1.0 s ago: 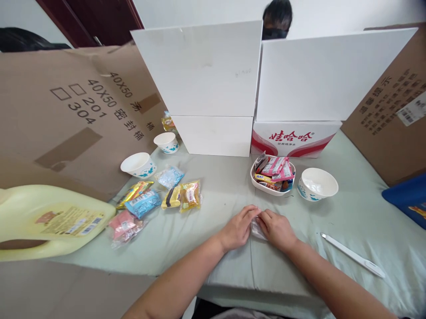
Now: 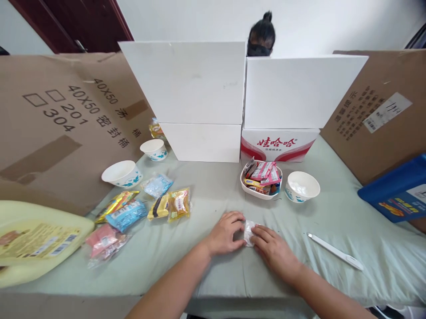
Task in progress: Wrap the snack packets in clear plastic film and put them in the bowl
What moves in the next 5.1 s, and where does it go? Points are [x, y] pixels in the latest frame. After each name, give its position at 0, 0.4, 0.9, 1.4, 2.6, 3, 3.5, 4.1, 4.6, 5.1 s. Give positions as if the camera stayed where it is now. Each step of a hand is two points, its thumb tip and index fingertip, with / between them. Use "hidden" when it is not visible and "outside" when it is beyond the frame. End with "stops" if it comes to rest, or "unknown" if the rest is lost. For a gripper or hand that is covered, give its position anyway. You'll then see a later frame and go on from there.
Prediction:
clear plastic film: [249, 233] [304, 178] hidden hidden hidden hidden hidden hidden hidden hidden
clear plastic film: [180, 205] [180, 205] [180, 205] [186, 207] [262, 248] [249, 246] [261, 242] [254, 259] [257, 263] [264, 256]
golden-orange snack packet: [180, 204] [180, 204] [180, 204] [187, 207] [261, 248] [255, 246] [258, 239] [257, 242] [252, 236] [283, 192]
white utility knife: [336, 252] [336, 252] [336, 252] [336, 252] [320, 253] [340, 275] stops
left hand: [245, 242]/[244, 234] [243, 236]/[244, 233] [244, 235]/[246, 231] [185, 207]/[190, 191] [254, 261]/[256, 235] [236, 246]/[239, 243] [233, 234]/[234, 217] [240, 288]/[234, 293] [242, 258]/[244, 227] [243, 260]/[246, 234]
right hand: [257, 244]/[249, 240] [303, 188]/[299, 185] [288, 183]/[292, 186] [319, 232]/[318, 227] [313, 247]/[307, 245] [267, 252]/[262, 243] [289, 242]/[286, 232] [273, 284]/[270, 291] [257, 249]/[250, 226] [285, 183]/[280, 190]

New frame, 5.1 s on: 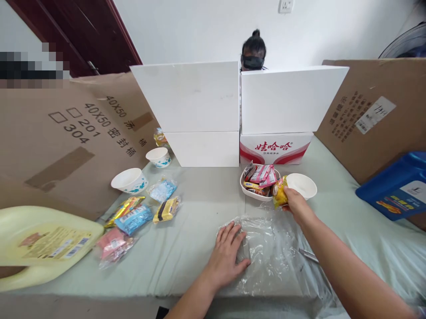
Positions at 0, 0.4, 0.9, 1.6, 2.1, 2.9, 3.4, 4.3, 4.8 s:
clear plastic film: [265, 255] [263, 254] [263, 255] [238, 247] [250, 247] [246, 238] [243, 234] stops
golden-orange snack packet: [281, 192] [272, 185] stops
left hand: [244, 260]/[247, 235] [245, 261]/[247, 237] [246, 261]/[247, 239] [209, 224]/[204, 214] [226, 251]/[230, 240] [213, 228]/[216, 230] [211, 212]/[212, 205] [242, 255]/[241, 220] [217, 263]/[221, 250]
right hand: [282, 184]/[278, 191] [275, 178]/[280, 178] [270, 181]/[269, 180] [255, 251]/[255, 221] [279, 249]/[277, 232] [281, 238]/[275, 235] [276, 225]/[273, 219] [251, 243]/[250, 220] [255, 240]/[254, 220]

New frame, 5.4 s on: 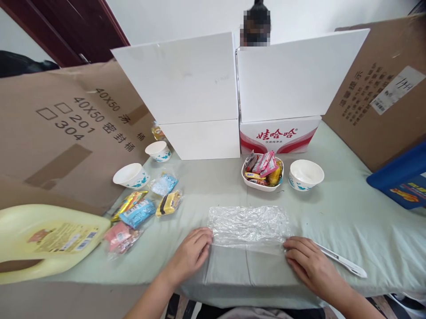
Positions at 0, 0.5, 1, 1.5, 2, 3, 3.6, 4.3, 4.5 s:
clear plastic film: [248, 227] [245, 223] [243, 223] [241, 223] [244, 223] [252, 237] [249, 232] [250, 236] [251, 238]
left hand: [205, 243]/[212, 245] [207, 220]/[211, 218] [207, 217]/[209, 216] [204, 214]/[206, 209] [238, 237]/[236, 214] [242, 249]/[246, 234] [250, 251]/[252, 234] [239, 231]/[243, 224] [244, 224]/[246, 225]
right hand: [291, 260]/[286, 259] [272, 256]/[269, 235] [276, 216]/[274, 218] [275, 219]/[273, 211] [262, 257]/[258, 224] [259, 232]/[252, 235] [243, 213]/[239, 210] [242, 211]/[240, 212] [245, 211]/[242, 210]

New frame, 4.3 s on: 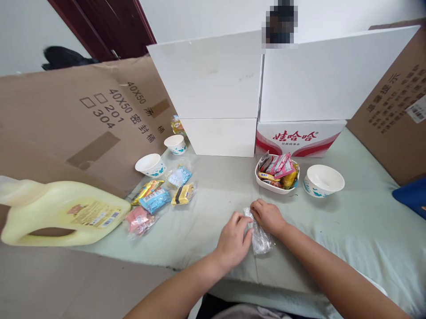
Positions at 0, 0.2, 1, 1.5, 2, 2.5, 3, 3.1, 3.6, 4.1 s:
clear plastic film: [260, 236] [261, 238] [261, 232] [261, 233] [266, 244] [267, 250] [266, 248] [267, 249] [266, 248] [261, 237]
left hand: [250, 229]/[255, 223] [255, 223]/[256, 224] [255, 224]/[260, 222] [259, 227]/[265, 219] [266, 242]/[270, 232] [264, 242]/[270, 233] [263, 244]/[270, 233] [263, 245]/[269, 234] [257, 234]/[269, 226] [255, 232]/[268, 215]
right hand: [253, 210]/[251, 211] [256, 210]/[253, 209] [262, 240]/[265, 231] [273, 256]/[263, 239] [270, 283]/[262, 266] [271, 283]/[268, 290] [267, 281]/[259, 279] [267, 283]/[260, 286] [265, 277]/[261, 282] [260, 231]/[259, 230]

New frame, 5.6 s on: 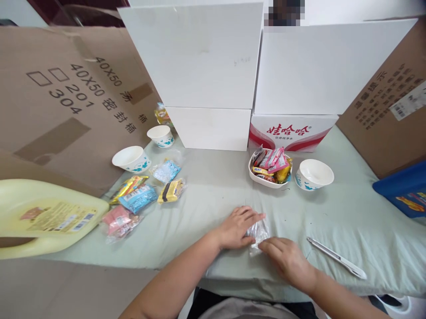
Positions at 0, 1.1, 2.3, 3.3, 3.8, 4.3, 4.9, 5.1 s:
clear plastic film: [258, 235] [253, 225] [253, 224] hidden hidden hidden hidden hidden
yellow and brown snack packet: [171, 191] [171, 191] [171, 191] [171, 189] [258, 217] [256, 217] stops
clear plastic film: [172, 191] [172, 191] [172, 191] [173, 189] [261, 218] [256, 216] stops
white utility knife: [337, 258] [337, 258] [337, 258] [337, 258] [336, 249] [345, 249] [363, 249] [363, 249]
left hand: [255, 241]/[266, 218] [245, 215]/[252, 211] [246, 227]/[249, 227] [181, 195]/[177, 183] [255, 216]/[254, 204] [261, 232]/[258, 202] [238, 195]/[235, 192] [255, 215]/[253, 210]
right hand: [269, 251]/[258, 249] [260, 218]/[257, 217] [260, 236]/[254, 231] unknown

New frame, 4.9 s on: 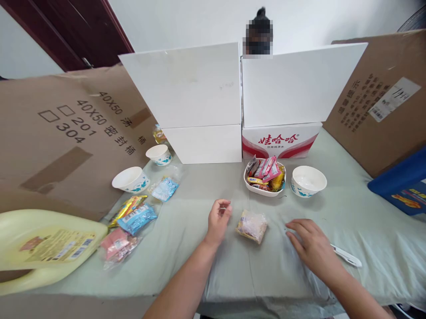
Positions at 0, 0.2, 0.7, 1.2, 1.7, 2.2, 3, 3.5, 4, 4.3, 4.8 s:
yellow and brown snack packet: [252, 227] [251, 227] [254, 225] [262, 232] [263, 234] [258, 230] [256, 176] stops
clear plastic film: [252, 226] [252, 227] [248, 221] [268, 234] [263, 246] [259, 245] [270, 242] stops
left hand: [233, 207]/[232, 204] [251, 226]/[250, 222] [223, 206]/[219, 202] [252, 237]/[255, 242] [251, 245]/[255, 240] [253, 239]/[257, 218] [255, 249]/[258, 220] [255, 248]/[259, 226] [256, 247]/[259, 227] stops
right hand: [289, 232]/[286, 226] [255, 231]/[252, 215] [286, 237]/[278, 240] [309, 241]/[304, 251] [281, 263]/[271, 265] [264, 240]/[253, 221] [259, 177]/[255, 174] [260, 176]/[253, 171] [274, 179]/[268, 178] [275, 181]/[267, 180] [276, 184]/[270, 182]

